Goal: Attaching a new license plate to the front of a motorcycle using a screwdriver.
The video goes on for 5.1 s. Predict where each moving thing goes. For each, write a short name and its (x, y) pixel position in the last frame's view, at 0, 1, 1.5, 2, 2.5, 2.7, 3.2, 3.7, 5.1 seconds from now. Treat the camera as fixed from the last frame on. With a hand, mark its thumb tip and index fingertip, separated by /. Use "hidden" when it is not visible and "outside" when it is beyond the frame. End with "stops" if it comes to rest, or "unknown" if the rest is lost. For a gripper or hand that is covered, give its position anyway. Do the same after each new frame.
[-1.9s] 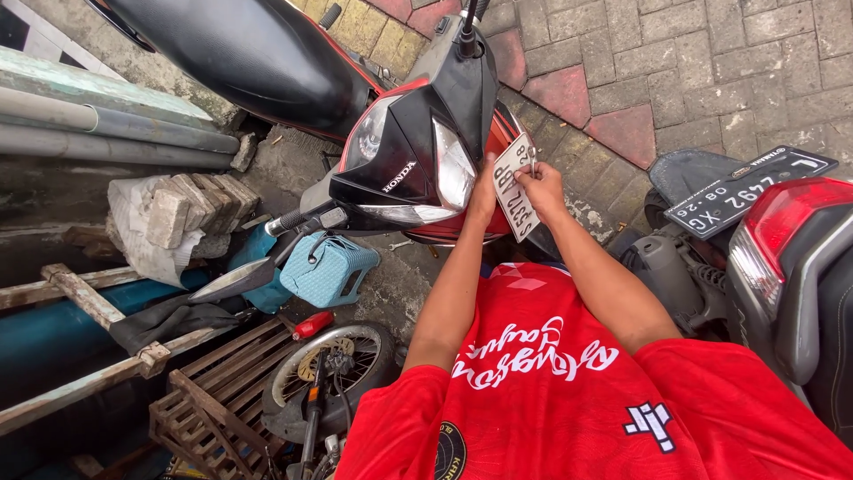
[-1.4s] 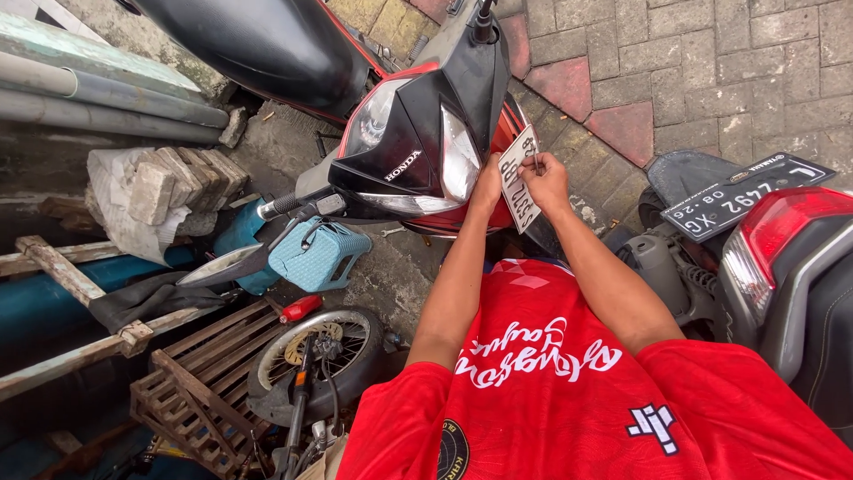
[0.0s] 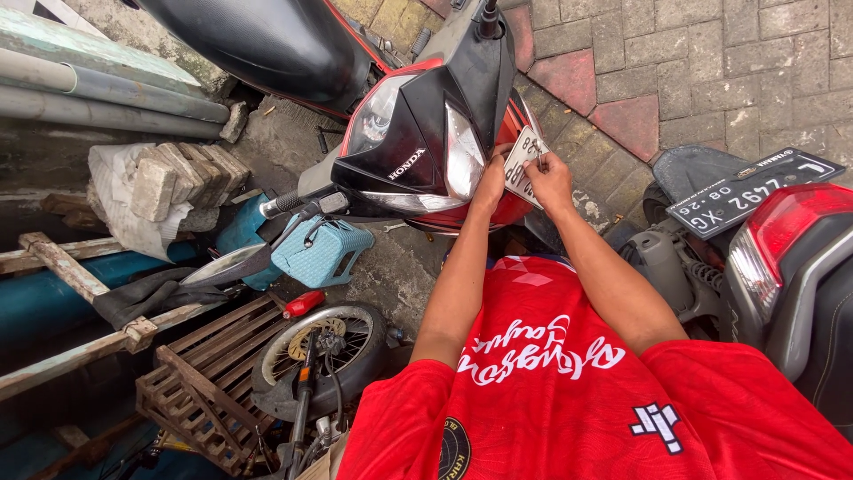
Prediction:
white license plate: (526, 167) (543, 151) (539, 151) (533, 152) (538, 155) (537, 156) (539, 157) (539, 159) (535, 165)
left hand: (501, 161)/(518, 143) (511, 181)/(519, 148) (507, 151)/(519, 141) (504, 146)/(517, 143) (496, 137)/(513, 145) (496, 138)/(516, 145) (495, 137)/(513, 144) (496, 138)/(513, 146) (529, 105)/(516, 139)

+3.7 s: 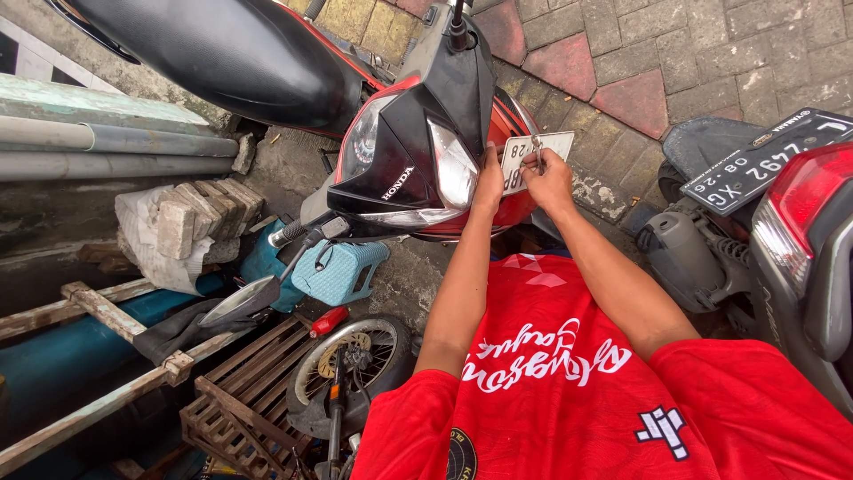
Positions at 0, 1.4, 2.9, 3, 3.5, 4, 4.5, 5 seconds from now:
left hand: (489, 142)/(507, 148) (515, 108)/(508, 141) (520, 116)/(515, 149) (527, 123)/(519, 152) (526, 129)/(518, 151) stops

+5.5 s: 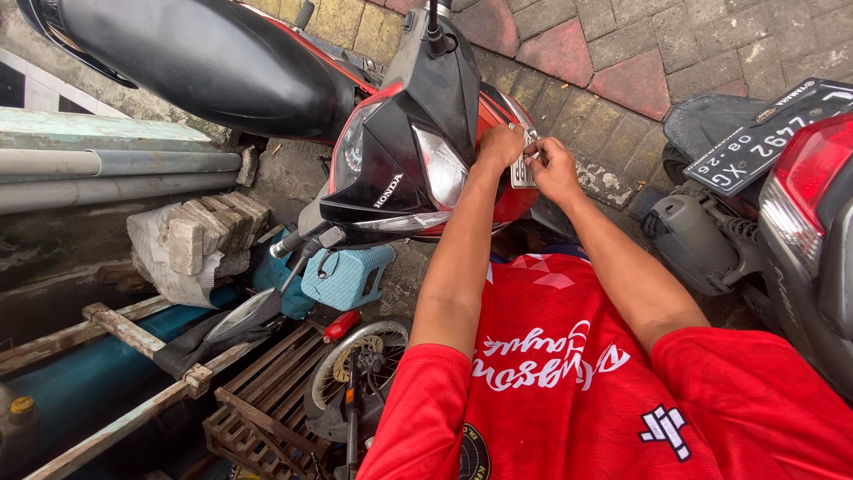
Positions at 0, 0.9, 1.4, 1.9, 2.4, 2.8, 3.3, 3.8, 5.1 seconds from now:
white license plate: (522, 160) (522, 161) (525, 155) (523, 154) (522, 155) (523, 158) (530, 164) (553, 186) (396, 314)
left hand: (522, 125)/(509, 139) (519, 127)/(510, 140) (516, 128)/(506, 143) (505, 121)/(505, 139) (502, 144)/(510, 141) (496, 156)/(502, 141) (523, 162)/(521, 168) (525, 204)/(528, 225) (387, 332)/(398, 348)
right hand: (528, 160)/(527, 152) (528, 161)/(527, 152) (526, 160)/(526, 152) (527, 159)/(527, 150) (526, 159)/(525, 149) (526, 162)/(525, 151) (531, 170)/(530, 160) (547, 204)/(546, 199) (400, 332)/(391, 328)

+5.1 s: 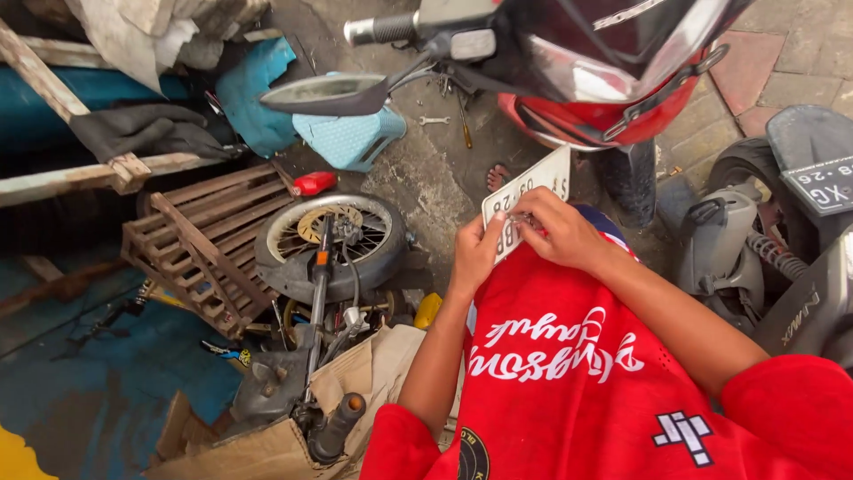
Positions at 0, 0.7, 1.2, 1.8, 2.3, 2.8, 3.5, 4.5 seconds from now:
white license plate: (525, 199) (457, 208) (424, 181) (398, 165) (385, 167) (393, 169) (334, 154) (285, 78)
small metal wrench: hidden hidden hidden hidden hidden (437, 160) hidden (387, 145)
left hand: (506, 215)/(507, 238) (446, 233)/(456, 259) (420, 208)/(436, 227) (402, 192)/(414, 203) (378, 201)/(400, 210) (386, 199)/(400, 206) (333, 173)/(343, 177) (268, 102)/(276, 114)
right hand: (516, 221)/(511, 212) (453, 230)/(452, 223) (431, 203)/(429, 197) (411, 184)/(413, 175) (411, 174)/(417, 175) (436, 170)/(439, 174) (419, 174)/(434, 169) (377, 159)/(384, 157)

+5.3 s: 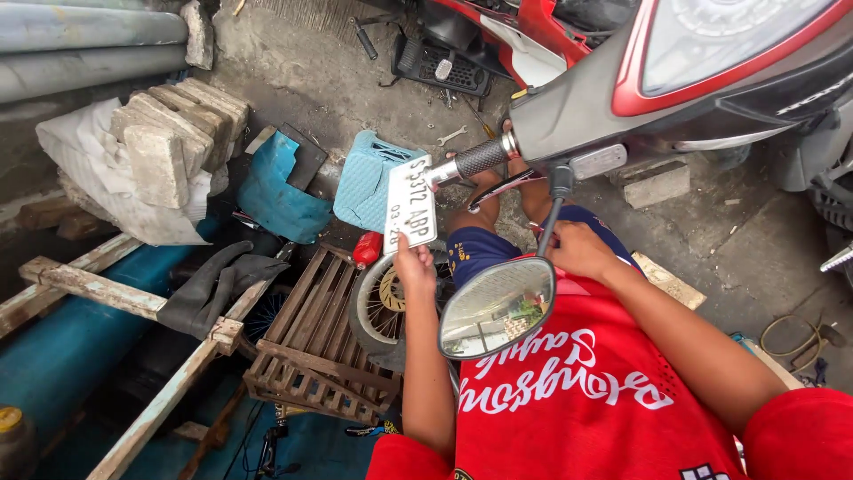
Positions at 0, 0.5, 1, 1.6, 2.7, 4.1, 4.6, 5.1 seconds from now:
white license plate: (411, 204) (468, 199) (460, 192) (549, 182) (518, 126) (504, 120) (482, 107) (483, 101)
small metal wrench: (538, 229) (515, 234) (552, 225) (578, 191) hidden (519, 127) stops
left hand: (396, 231)/(413, 237) (453, 222)/(472, 239) (448, 206)/(456, 226) (534, 187)/(519, 195) (517, 125)/(506, 116) (505, 114)/(493, 116) (466, 96)/(458, 95) (459, 76)/(454, 76)
right hand: (543, 249)/(551, 248) (518, 253)/(521, 245) (544, 239)/(550, 235) (577, 203)/(574, 205) (529, 122)/(534, 124) (523, 138)/(528, 138) stops

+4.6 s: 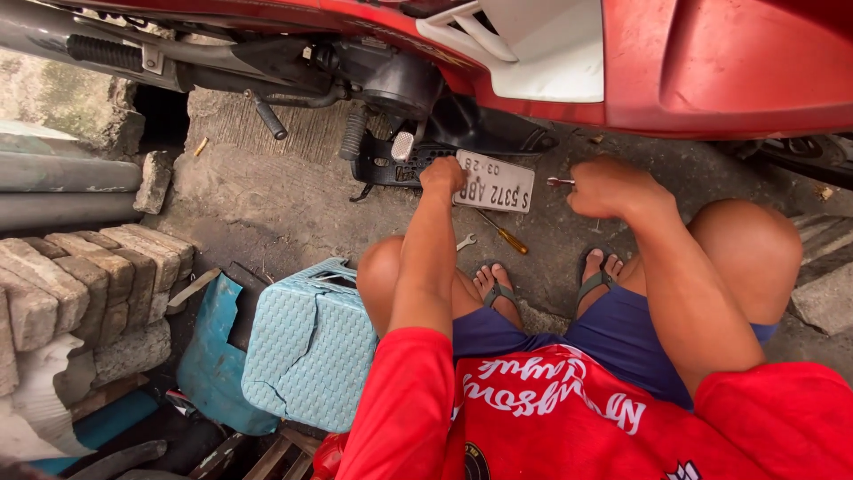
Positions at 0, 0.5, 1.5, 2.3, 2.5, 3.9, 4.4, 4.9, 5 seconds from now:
white license plate: (490, 181) (495, 178) (509, 172) stops
small metal wrench: (561, 181) (555, 183) (547, 140) (557, 134) (553, 134) stops
left hand: (462, 170)/(451, 173) (452, 151)/(446, 156) (524, 131)/(523, 117) (528, 146)/(530, 122) stops
right hand: (576, 201)/(589, 203) (573, 199)/(586, 203) (536, 145)/(542, 135) (544, 135)/(542, 140) (536, 145)/(538, 141) (537, 141)/(537, 140) (532, 146)/(539, 136) (535, 142)/(536, 141) (535, 142)/(534, 143)

